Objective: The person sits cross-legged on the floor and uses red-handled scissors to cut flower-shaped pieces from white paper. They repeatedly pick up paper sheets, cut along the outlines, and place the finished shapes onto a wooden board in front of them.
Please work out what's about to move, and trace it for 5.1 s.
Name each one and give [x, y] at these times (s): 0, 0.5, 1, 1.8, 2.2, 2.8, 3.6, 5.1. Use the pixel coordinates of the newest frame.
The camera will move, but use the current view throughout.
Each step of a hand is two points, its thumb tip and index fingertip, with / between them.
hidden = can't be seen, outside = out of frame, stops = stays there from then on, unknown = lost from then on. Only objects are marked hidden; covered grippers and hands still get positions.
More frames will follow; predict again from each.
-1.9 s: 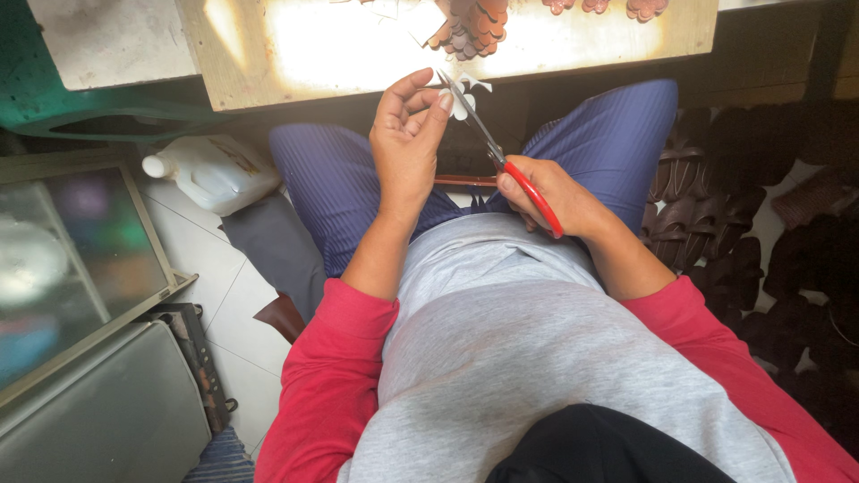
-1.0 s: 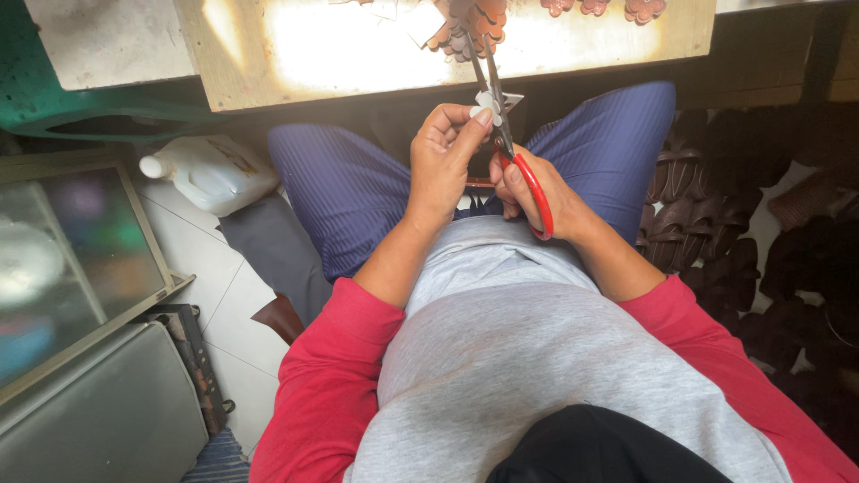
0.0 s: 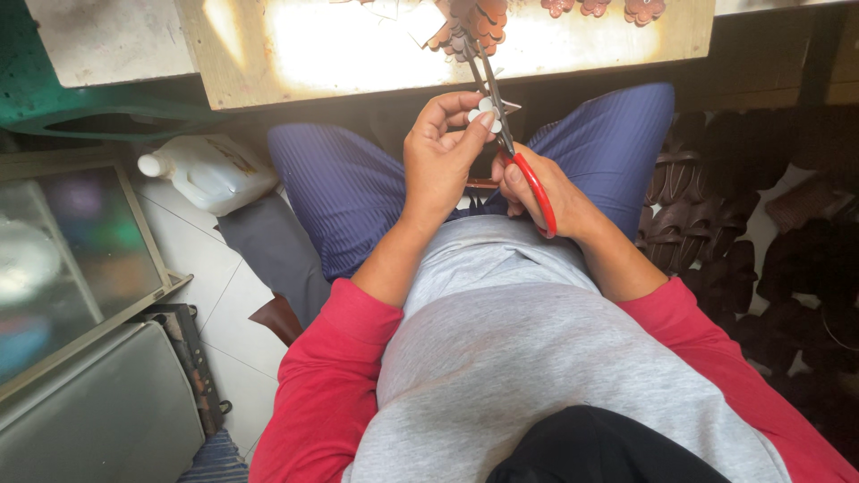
red-handled scissors: [510, 149] [511, 150] [511, 153] [506, 157] [508, 156] [509, 143] [505, 132] [514, 140]
white flower cutout: [486, 115] [484, 121] [477, 120] [463, 120] [454, 110] [406, 11] hidden hidden
white piece with flower outline: [425, 21] [425, 21] [425, 21] [425, 21] [425, 21] [425, 21] [431, 31] [481, 92]
left hand: [487, 115]/[478, 95] [486, 124]/[479, 101] [477, 122]/[473, 99] [460, 116]/[453, 94] [446, 107]/[440, 87] [402, 2]/outside [439, 24]/[421, 7] [480, 98]/[463, 65]
right hand: [507, 164]/[497, 177] [509, 166]/[503, 182] [508, 166]/[507, 186] [507, 172]/[509, 195] [509, 170]/[519, 198] [507, 157]/[515, 186] [494, 161]/[494, 150] [523, 170]/[498, 172]

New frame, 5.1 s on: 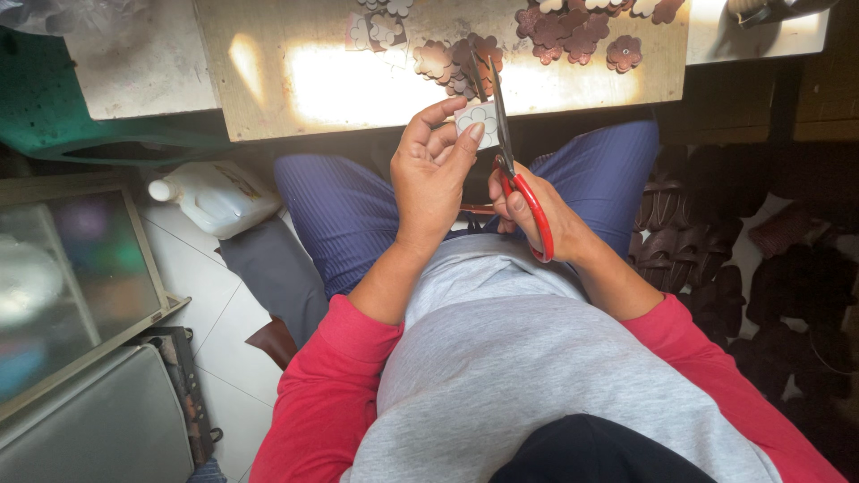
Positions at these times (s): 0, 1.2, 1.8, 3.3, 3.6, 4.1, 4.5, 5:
white piece with flower outline: [478, 126] [466, 123] [468, 124] [478, 136] [482, 137] stops
left hand: [476, 131]/[462, 101] [477, 130]/[459, 99] [475, 138]/[453, 97] [474, 138]/[464, 125] [477, 141]/[470, 130] [491, 143]/[485, 134] [491, 144]/[486, 137] [488, 140]/[480, 118]
right hand: [517, 196]/[494, 198] [506, 200]/[499, 203] [514, 200]/[501, 205] [523, 199]/[491, 206] [523, 196]/[488, 204] [521, 201]/[491, 193] [513, 200]/[489, 174] [518, 195]/[490, 193]

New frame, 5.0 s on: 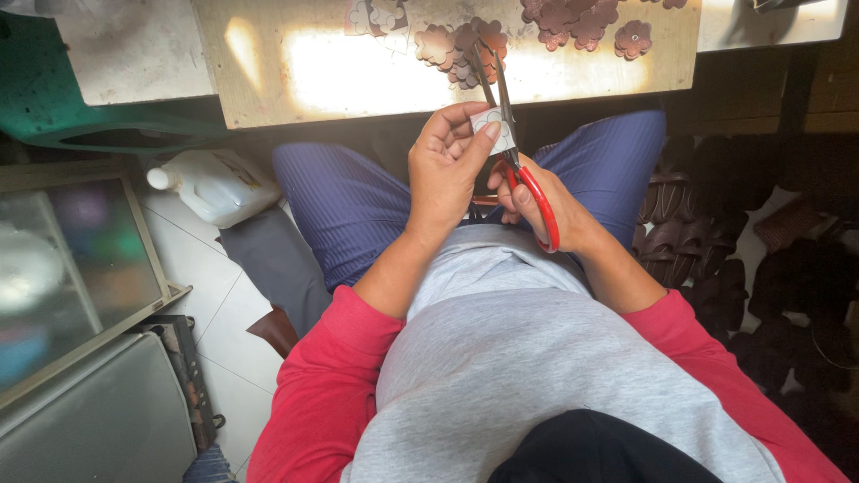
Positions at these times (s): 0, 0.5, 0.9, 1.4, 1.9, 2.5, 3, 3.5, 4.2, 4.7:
red-handled scissors: [514, 161] [514, 162] [512, 163] [510, 164] [506, 168] [512, 163] [510, 167] stops
white piece with flower outline: [491, 130] [491, 133] [485, 131] [474, 131] [464, 127] [473, 122] [470, 122] [466, 119] [463, 120] [470, 121]
left hand: [491, 129]/[484, 106] [492, 131]/[485, 108] [482, 129]/[475, 102] [471, 125]/[462, 99] [457, 116]/[443, 89] [481, 128]/[467, 95] [473, 127]/[457, 92] [461, 121]/[439, 84] [450, 113]/[424, 78] [461, 124]/[439, 86]
right hand: [521, 187]/[493, 184] [526, 188]/[494, 192] [525, 186]/[502, 195] [519, 188]/[508, 201] [514, 190]/[512, 209] [519, 190]/[498, 192] [518, 191]/[510, 202] [513, 200]/[516, 212] [508, 202]/[515, 215] [512, 199]/[508, 209]

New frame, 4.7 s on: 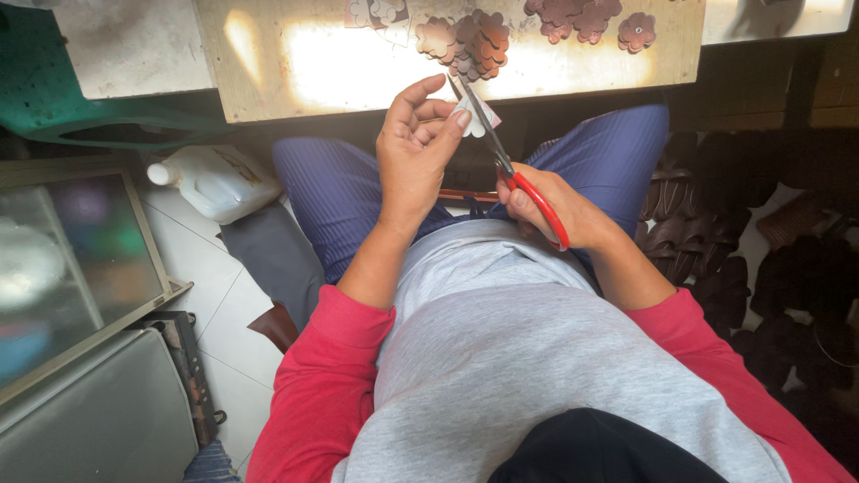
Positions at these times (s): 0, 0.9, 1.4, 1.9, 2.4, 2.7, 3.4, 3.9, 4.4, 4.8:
white piece with flower outline: [471, 115] [491, 119] [492, 120] [493, 127] [485, 131] [479, 131] [461, 122] [456, 114] [467, 117] [468, 116]
left hand: [462, 118]/[440, 80] [491, 127]/[486, 118] [491, 128]/[486, 119] [496, 132]/[491, 111] [488, 133]/[481, 109] [481, 130]/[474, 106] [461, 119]/[453, 95] [460, 120]/[445, 94] [473, 126]/[462, 100] [470, 127]/[455, 96]
right hand: [513, 194]/[509, 205] [525, 187]/[495, 184] [520, 183]/[504, 187] [526, 183]/[494, 179] [524, 185]/[503, 190] [521, 182]/[507, 193] [511, 189]/[510, 207] [502, 192]/[508, 203] [512, 187]/[499, 191] [513, 189]/[506, 198]

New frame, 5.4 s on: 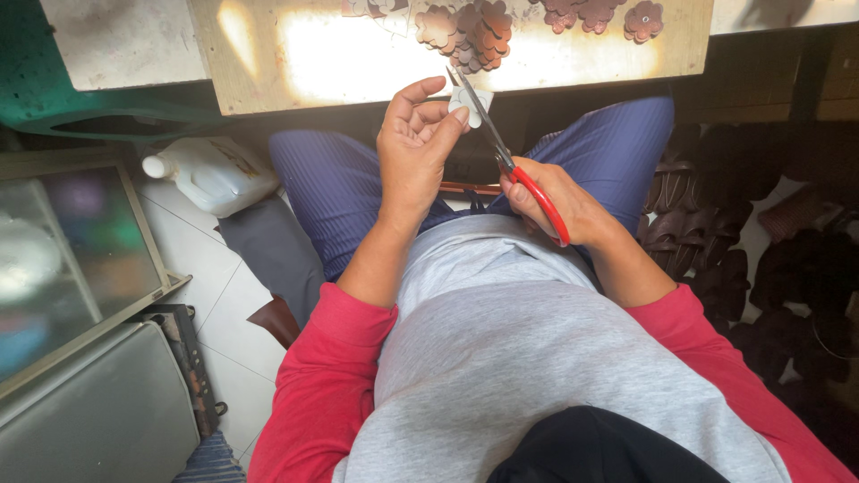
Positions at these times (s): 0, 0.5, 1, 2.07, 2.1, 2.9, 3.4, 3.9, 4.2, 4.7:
white piece with flower outline: [467, 106] [465, 109] [468, 106] [484, 110] [484, 109] [486, 115] [491, 122] [486, 124] [478, 126] [461, 127]
left hand: [460, 114]/[441, 82] [450, 110]/[427, 77] [465, 115]/[454, 90] [476, 116]/[477, 111] [474, 114]/[475, 105] [479, 118]/[476, 110] [488, 124]/[485, 108] [481, 126]/[476, 102] [473, 122]/[466, 99] [458, 118]/[448, 95]
right hand: [509, 189]/[516, 199] [504, 193]/[518, 203] [511, 183]/[503, 194] [519, 176]/[502, 187] [519, 175]/[503, 187] [516, 178]/[509, 190] [526, 182]/[492, 173] [522, 177]/[508, 188] [518, 183]/[511, 194] [512, 188]/[515, 204]

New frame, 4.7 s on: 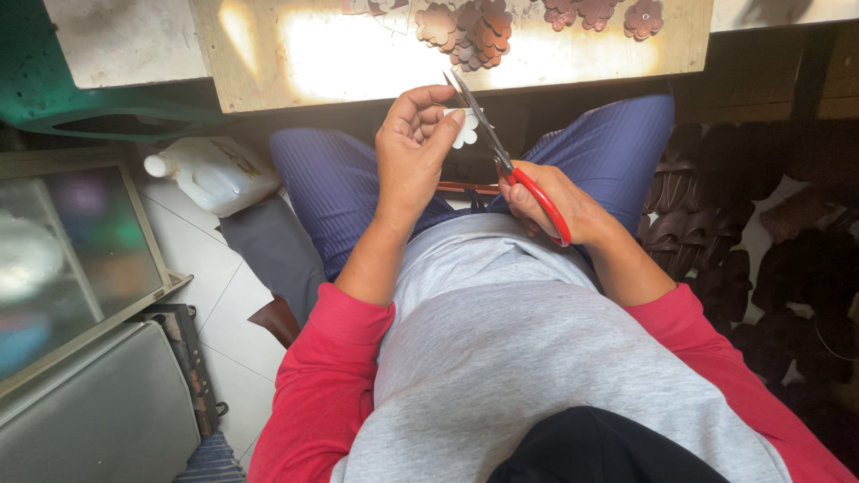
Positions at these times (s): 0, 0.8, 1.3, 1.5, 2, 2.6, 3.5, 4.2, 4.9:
white piece with flower outline: [462, 126] [473, 115] [469, 114] [466, 111] [463, 111] [461, 112] [485, 113] stops
left hand: [459, 117]/[449, 93] [479, 121]/[468, 94] [472, 120]/[461, 96] [469, 119]/[455, 93] [455, 115]/[437, 88] [444, 108]/[423, 78] [483, 122]/[474, 116] [490, 124]/[481, 128] [486, 118]/[476, 100]
right hand: [513, 186]/[515, 203] [513, 177]/[494, 179] [513, 182]/[505, 189] [511, 183]/[507, 191] [504, 190]/[514, 199] [499, 193]/[516, 203] [519, 174]/[494, 187] [513, 176]/[499, 183] [515, 176]/[497, 181]

